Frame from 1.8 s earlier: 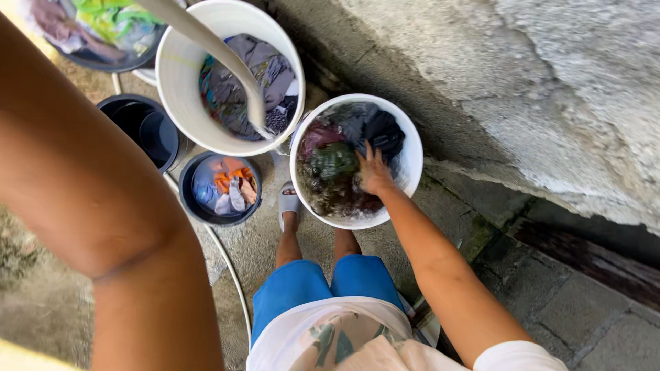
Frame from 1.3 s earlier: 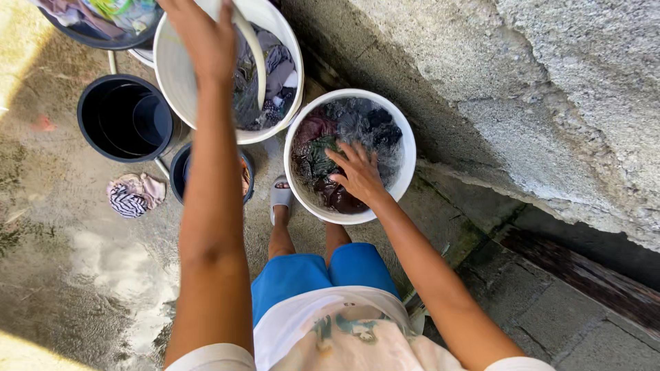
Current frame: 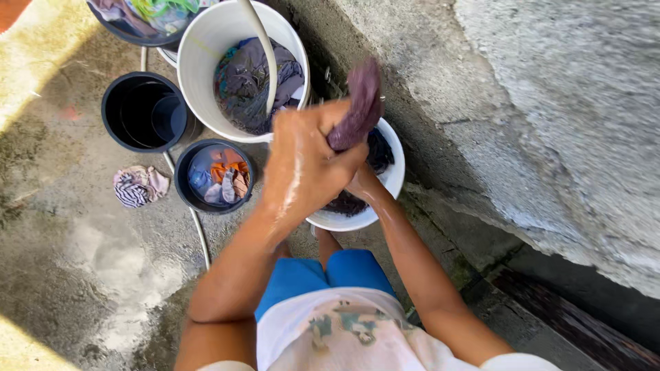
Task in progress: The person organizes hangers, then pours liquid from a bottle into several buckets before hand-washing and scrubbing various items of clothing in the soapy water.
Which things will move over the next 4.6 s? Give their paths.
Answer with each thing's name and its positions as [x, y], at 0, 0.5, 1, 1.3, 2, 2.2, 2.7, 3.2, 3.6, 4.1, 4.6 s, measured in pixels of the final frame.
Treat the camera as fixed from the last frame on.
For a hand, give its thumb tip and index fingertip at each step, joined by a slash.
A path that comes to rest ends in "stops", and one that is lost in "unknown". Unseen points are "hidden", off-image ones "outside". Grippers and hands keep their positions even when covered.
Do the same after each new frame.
plum purple garment: [357, 108] [341, 163] [347, 172] [349, 177] [374, 164] [369, 159] [355, 157] stops
small black bucket of colorful clothes: [214, 176] [214, 176] [214, 176] [214, 176] [214, 176] [214, 176] [214, 176] [214, 176] [216, 177] [214, 176] [182, 190]
left hand: [356, 144]/[352, 132] [302, 156]/[307, 134] [327, 179]/[328, 152] [331, 175]/[331, 141] [381, 152]/[371, 145] [395, 176]/[381, 155] [251, 168]/[240, 157] [184, 213]/[199, 216] [200, 211]/[214, 209] [217, 206]/[224, 206] [153, 187]/[174, 192]
right hand: [328, 165]/[331, 136] [364, 163]/[367, 150] [357, 184]/[358, 180] [363, 179]/[359, 164] [398, 152]/[379, 153] [400, 138]/[385, 144] [325, 150]/[322, 136] [232, 167]/[226, 156] [245, 166]/[240, 154] [248, 173]/[242, 162] [224, 188]/[221, 175]

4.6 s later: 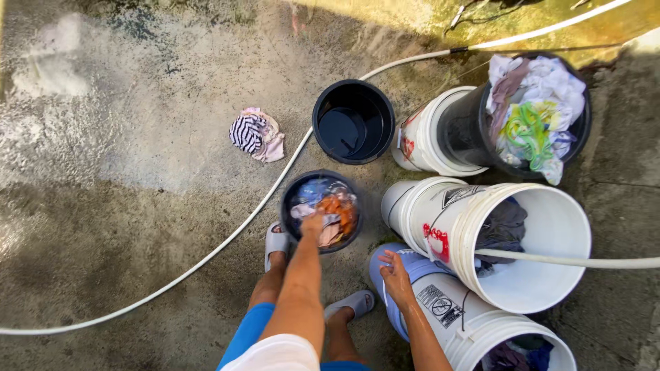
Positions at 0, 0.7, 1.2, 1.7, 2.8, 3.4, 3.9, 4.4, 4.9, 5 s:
plum purple garment: [507, 358] [507, 358] [507, 358] [507, 358] [507, 358] [451, 368] outside outside outside outside
small black bucket of colorful clothes: [321, 210] [209, 189] stops
left hand: [325, 202]/[323, 213] [228, 184]/[227, 197] [324, 227]/[325, 221] outside/[523, 366] outside [453, 337]/[451, 328] outside outside outside outside
right hand: [382, 271]/[385, 255] [335, 248]/[335, 235] [367, 295]/[364, 282] outside outside outside/[479, 368] outside outside outside outside

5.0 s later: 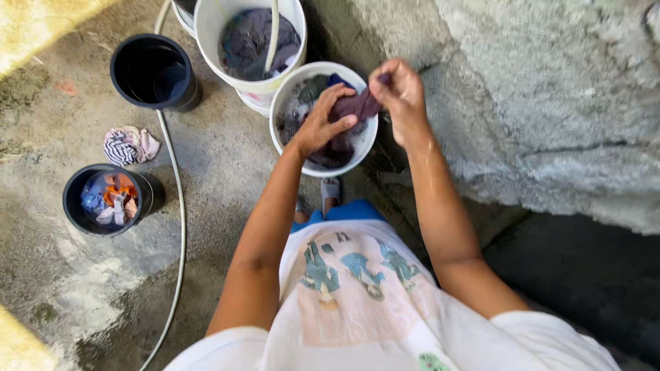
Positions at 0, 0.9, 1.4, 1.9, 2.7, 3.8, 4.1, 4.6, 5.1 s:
plum purple garment: [353, 109] [328, 121] [339, 114] [323, 124] [341, 112] [338, 100] [325, 113] [333, 117] [330, 150]
left hand: [348, 118]/[339, 100] [395, 126]/[381, 123] [287, 92]/[278, 96] [309, 130]/[307, 131] [346, 90]/[336, 96] [306, 125]/[293, 110] [368, 120]/[353, 117] [289, 109]/[278, 104] [315, 131]/[304, 113]
right hand: [374, 82]/[384, 76] [358, 95]/[338, 106] [369, 90]/[364, 96] [329, 130]/[339, 125] [336, 92]/[321, 109] [367, 64]/[337, 73] [334, 97]/[316, 102] [356, 105]/[358, 101] [336, 143]/[338, 110]

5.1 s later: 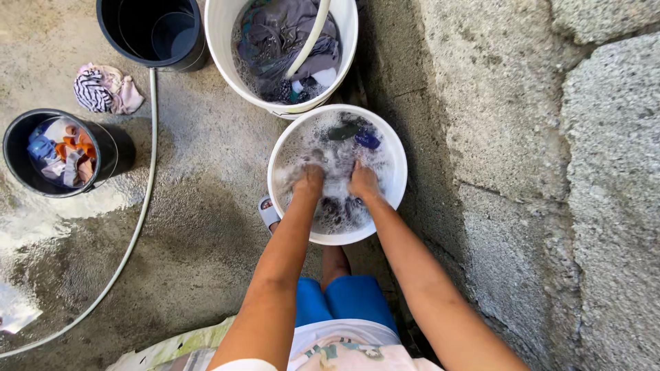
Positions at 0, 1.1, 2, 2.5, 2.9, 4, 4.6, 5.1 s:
plum purple garment: [336, 201] [350, 203] [286, 220] hidden hidden hidden hidden hidden
dark brown garment: [338, 213] [338, 213] [338, 213] [308, 212] [314, 190] [344, 207] [325, 204] [325, 204]
dark green garment: [343, 131] [343, 131] [343, 131] [343, 131] [343, 131] [343, 131] [333, 139] [358, 187]
royal blue garment: [367, 138] [367, 138] [367, 138] [367, 138] [367, 138] [353, 143] [365, 155] [365, 155]
left hand: [326, 181]/[320, 153] [317, 175]/[341, 174] [255, 196]/[261, 189] outside [309, 169]/[304, 162] [331, 205]/[331, 204] [334, 150]/[320, 126] [421, 250]/[396, 237]
right hand: [346, 189]/[360, 152] [368, 225]/[360, 181] [321, 165]/[321, 171] [321, 189]/[321, 170] [342, 197]/[346, 184] [344, 158]/[355, 140] [352, 199]/[351, 192] [379, 173]/[358, 169]

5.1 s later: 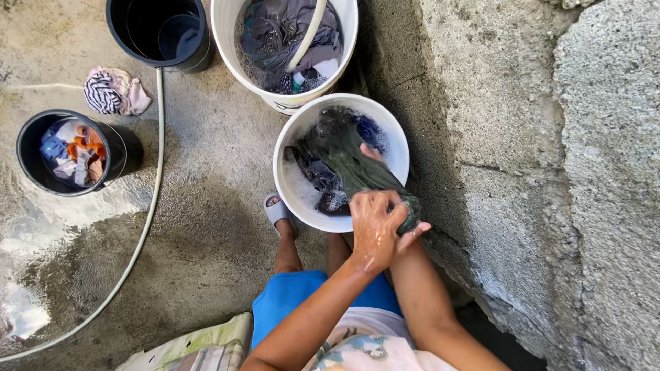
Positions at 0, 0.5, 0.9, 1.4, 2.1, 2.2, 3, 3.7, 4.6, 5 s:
white water pipe spout: [313, 26] [313, 26] [313, 26] [313, 26] [313, 26] [313, 26] outside outside outside outside
dark green garment: [363, 173] [333, 160] [324, 146] [325, 138] hidden hidden hidden hidden hidden hidden
royal blue garment: [368, 132] [368, 132] [363, 143] [360, 151] [355, 149] stops
gray garment: [291, 34] [291, 34] [291, 34] [291, 34] [291, 34] [291, 34] [291, 34] [291, 34] outside outside
left hand: [425, 228]/[401, 216] [326, 170]/[309, 144] [332, 178]/[320, 154] [325, 153]/[313, 139] [331, 16]/outside [334, 5]/outside outside outside outside [274, 38]/[286, 18]
right hand: [384, 162]/[362, 159] [382, 196]/[384, 175] [341, 185]/[353, 163] [362, 161]/[366, 145] [360, 177]/[364, 158] [348, 169]/[351, 145] [256, 81]/[260, 76] [267, 61]/[263, 45] [312, 19]/[311, 12] [317, 80]/[319, 54]

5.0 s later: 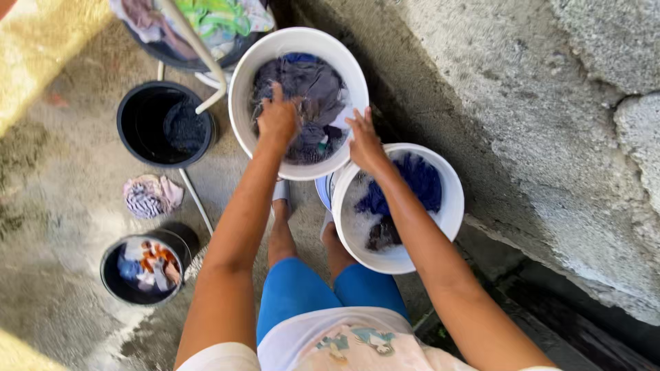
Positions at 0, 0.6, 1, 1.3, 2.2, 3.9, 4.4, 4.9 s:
gray garment: [307, 95] [294, 58] [308, 26] [308, 26] [308, 26] [308, 26] hidden hidden
navy polka-dot garment: [307, 153] [307, 153] [301, 129] [277, 90] [315, 112] outside [309, 118] [311, 101]
left hand: [298, 121]/[300, 98] [304, 105]/[290, 92] [297, 128]/[291, 118] [282, 83]/[289, 73] [304, 139]/[298, 102] unknown
right hand: [351, 142]/[345, 119] [355, 150]/[350, 125] [336, 148]/[340, 117] [282, 137]/[304, 75] [328, 138]/[322, 114] outside [340, 137]/[343, 108] [303, 132]/[334, 78]

